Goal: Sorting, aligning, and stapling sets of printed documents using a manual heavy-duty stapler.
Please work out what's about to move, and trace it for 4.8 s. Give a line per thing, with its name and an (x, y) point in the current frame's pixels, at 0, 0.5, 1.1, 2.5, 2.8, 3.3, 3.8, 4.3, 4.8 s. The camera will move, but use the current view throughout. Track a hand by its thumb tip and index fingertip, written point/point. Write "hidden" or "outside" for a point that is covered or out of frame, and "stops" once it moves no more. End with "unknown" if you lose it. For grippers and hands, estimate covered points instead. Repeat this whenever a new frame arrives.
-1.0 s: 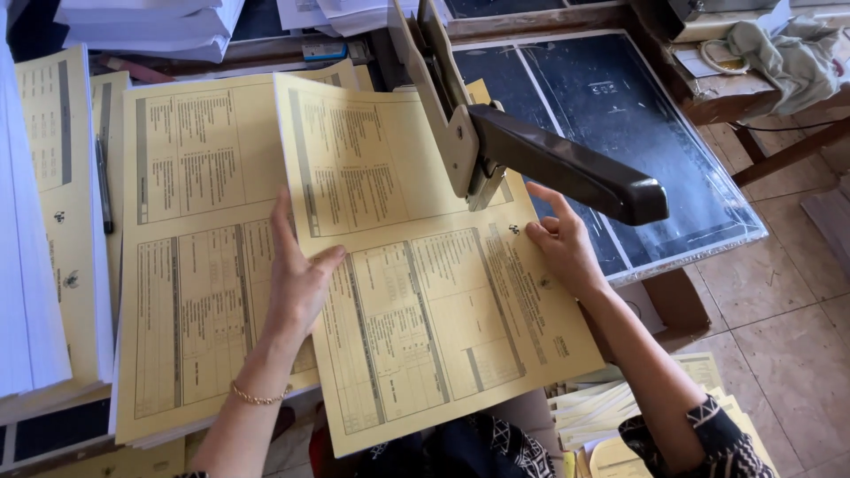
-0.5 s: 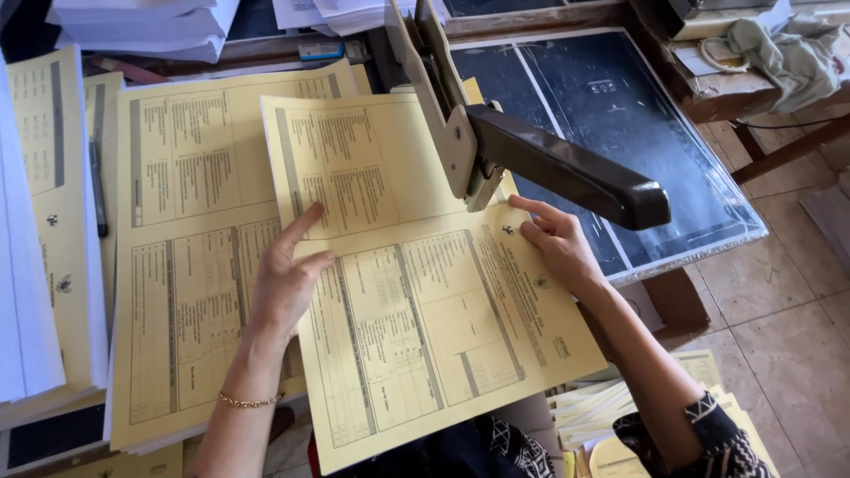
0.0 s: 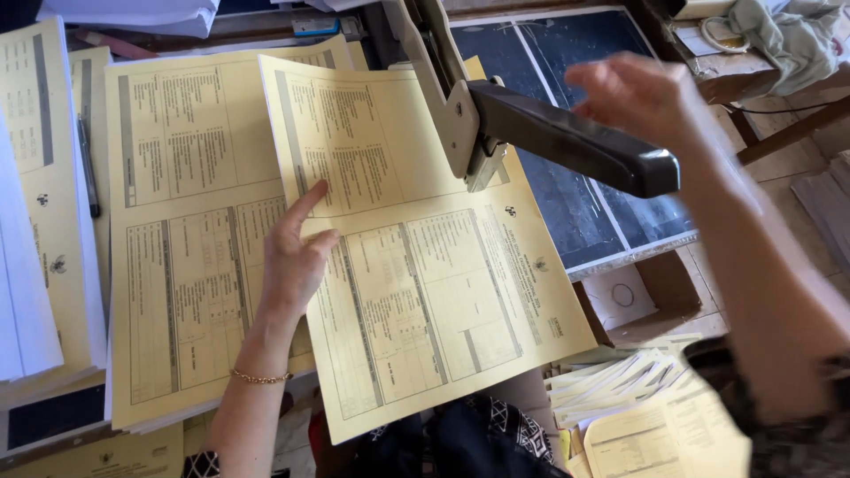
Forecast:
yellow printed document set: (412, 215) (405, 218) (417, 223) (504, 205) (504, 202) (487, 206) (506, 209) (584, 216) (622, 151)
black heavy-duty stapler lever: (574, 138) (523, 184) (559, 150) (563, 138) (563, 138) (527, 184) (566, 150) (574, 141) (574, 141)
left hand: (339, 234)/(324, 180) (338, 237)/(322, 182) (342, 237)/(313, 174) (411, 213)/(414, 175) (407, 205)/(419, 179) (404, 208)/(417, 180) (401, 207)/(419, 179) (462, 212)/(464, 186) (422, 348)/(411, 258)
right hand: (571, 116)/(560, 92) (507, 219)/(519, 129) (535, 142)/(510, 103) (609, 197)/(614, 190) (571, 82)/(554, 66) (508, 227)/(515, 147) (551, 141)/(522, 113) (619, 344)/(613, 352) (650, 263)/(647, 285)

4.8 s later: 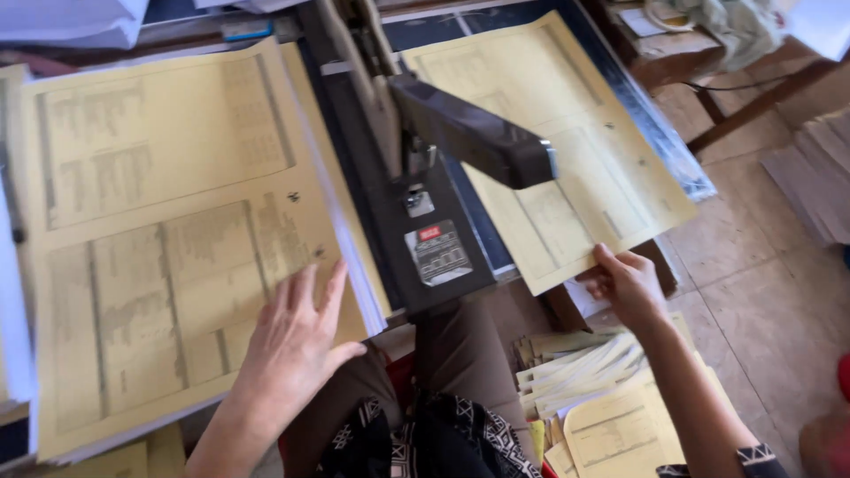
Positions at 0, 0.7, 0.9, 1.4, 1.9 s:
yellow printed document set: (558, 135) (508, 163) stops
yellow printed document set: (175, 212) (175, 212) (168, 214) (165, 206) (218, 198)
left hand: (364, 350)/(343, 259) (322, 348)/(313, 293) (323, 349)/(311, 296) (282, 332)/(293, 312) (13, 282)/outside
right hand: (596, 247)/(595, 269) (346, 310)/(343, 319) (345, 313)/(344, 320) (314, 246)/(313, 259) (319, 211)/(310, 180)

